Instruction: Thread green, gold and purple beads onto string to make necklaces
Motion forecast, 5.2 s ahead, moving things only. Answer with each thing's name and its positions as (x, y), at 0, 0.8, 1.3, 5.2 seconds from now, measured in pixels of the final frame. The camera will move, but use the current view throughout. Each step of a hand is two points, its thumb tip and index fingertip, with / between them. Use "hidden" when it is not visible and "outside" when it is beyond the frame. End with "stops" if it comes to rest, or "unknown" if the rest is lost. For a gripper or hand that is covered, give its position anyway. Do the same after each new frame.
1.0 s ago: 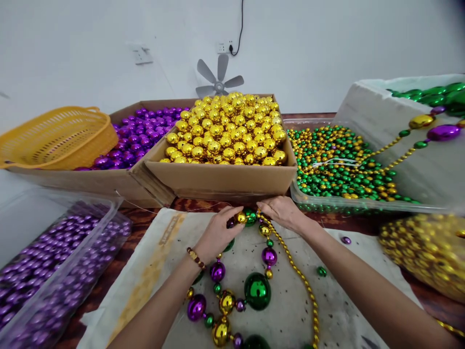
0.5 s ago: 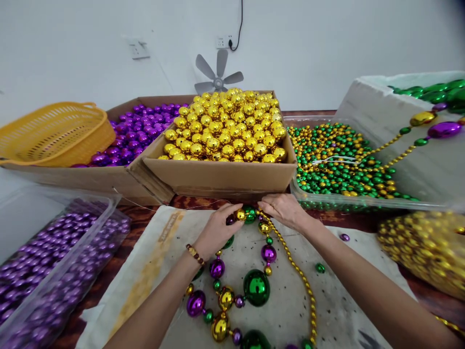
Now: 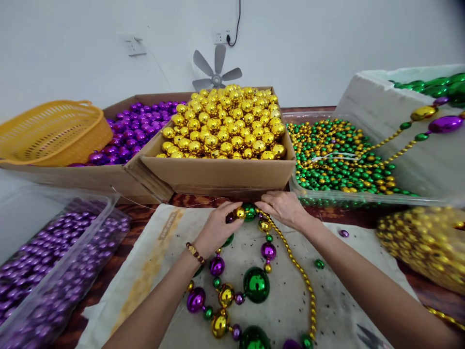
right hand: (259, 203)/(266, 207) (260, 203)/(268, 206) (280, 207)/(280, 208) unknown

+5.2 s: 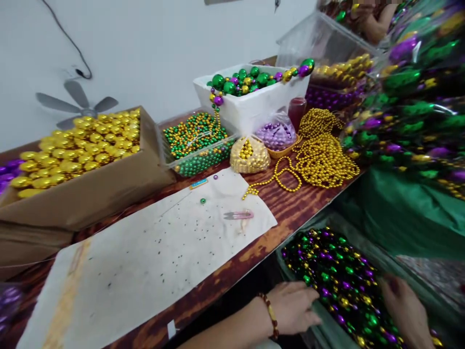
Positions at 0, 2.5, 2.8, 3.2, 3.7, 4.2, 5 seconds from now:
long gold bead strand: (280, 176) (280, 176) (280, 176) (280, 176) (280, 176) (284, 190) (284, 190)
thin white string: hidden (107, 240) (111, 245) (98, 246) (198, 241) (221, 221) (222, 220)
left hand: (327, 329)/(325, 308) (106, 243)/(113, 237) (110, 248)/(111, 246) (95, 251)/(102, 247) (188, 248)/(196, 252) (216, 218)/(219, 215) (221, 220)/(221, 219)

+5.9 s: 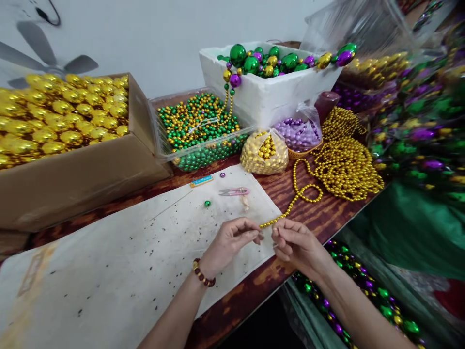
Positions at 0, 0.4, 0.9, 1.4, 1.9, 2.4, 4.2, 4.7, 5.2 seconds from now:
long gold bead strand: (298, 195) (296, 195) (295, 195) (294, 195) (293, 195) (292, 198) outside outside outside
thin white string: (263, 233) (252, 222) (247, 219) (247, 218) (246, 215) (250, 220) outside outside outside
left hand: (258, 231)/(261, 232) (255, 224)/(258, 223) (248, 224)/(250, 230) (249, 223)/(252, 224) (244, 218)/(248, 223) (244, 225)/(248, 230) outside outside outside
right hand: (278, 227)/(274, 233) (261, 229)/(248, 216) (258, 224)/(253, 225) (251, 217)/(249, 220) (253, 209)/(249, 216) (260, 207)/(253, 211) outside outside outside

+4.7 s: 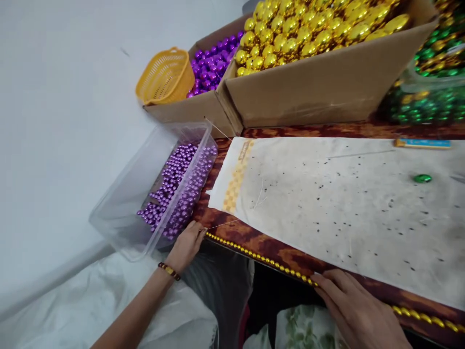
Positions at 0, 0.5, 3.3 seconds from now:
short gold bead strand: (258, 257) (243, 247) hidden
left hand: (206, 230)/(205, 236) (205, 233)/(206, 237) outside

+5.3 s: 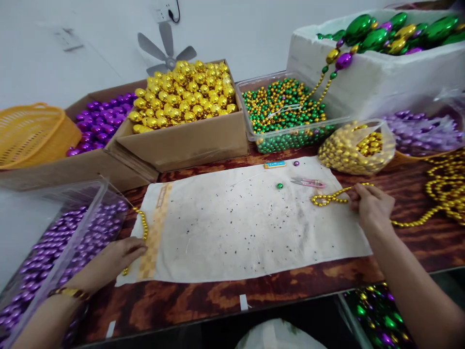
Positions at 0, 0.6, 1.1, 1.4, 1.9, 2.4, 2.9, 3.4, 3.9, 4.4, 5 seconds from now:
long gold bead strand: (349, 192) (335, 194) (368, 185) stops
short gold bead strand: (144, 238) (123, 249) stops
pink thread snips: (308, 182) (308, 182) (303, 180) (300, 178) (315, 156) (347, 156) (313, 188) (291, 210) (258, 207) (277, 194) (306, 175)
thin white string: hidden hidden (264, 202) (261, 199) (256, 206) (261, 202) (261, 204) (255, 198) (246, 196) (238, 196) (254, 216)
left hand: (153, 246)/(147, 250) (257, 212)/(259, 204) (265, 200)/(264, 202) (259, 196)/(260, 199) (255, 206)/(255, 209) (260, 202)/(260, 205) (261, 203)/(262, 207) (251, 195)/(254, 196) (246, 190)/(249, 190) (234, 200)/(238, 199) unknown
right hand: (355, 184)/(352, 189) (339, 182)/(337, 179) (289, 166)/(287, 169) (307, 177)/(305, 177) (318, 155)/(314, 155) (351, 157)/(347, 158) (325, 191)/(317, 191) (293, 215)/(288, 207) (258, 213)/(257, 207) (276, 197)/(273, 192) (307, 176)/(301, 171)

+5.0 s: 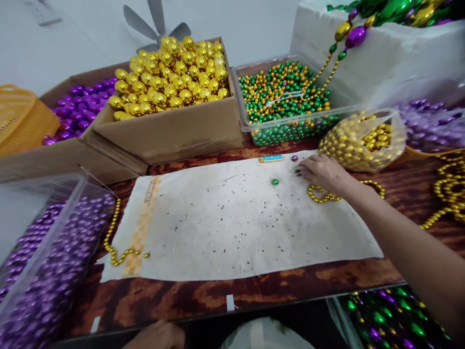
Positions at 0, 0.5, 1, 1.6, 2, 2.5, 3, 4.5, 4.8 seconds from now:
short gold bead strand: (108, 246) (108, 246) (108, 246) (108, 246) (108, 246) (108, 246) (108, 246) hidden (187, 207)
long beading needle: (232, 176) (232, 176) (232, 176) (231, 160) (229, 145) (246, 201) (246, 200) hidden hidden
thin white string: (244, 216) (256, 229) (265, 197) (253, 196) (255, 198) (268, 215) (250, 201) (450, 291) (289, 234)
right hand: (305, 172)/(299, 167) (263, 229)/(261, 231) (271, 196)/(270, 199) (262, 196)/(259, 197) (260, 194)/(256, 196) (281, 207)/(279, 206) (256, 196)/(251, 197) unknown

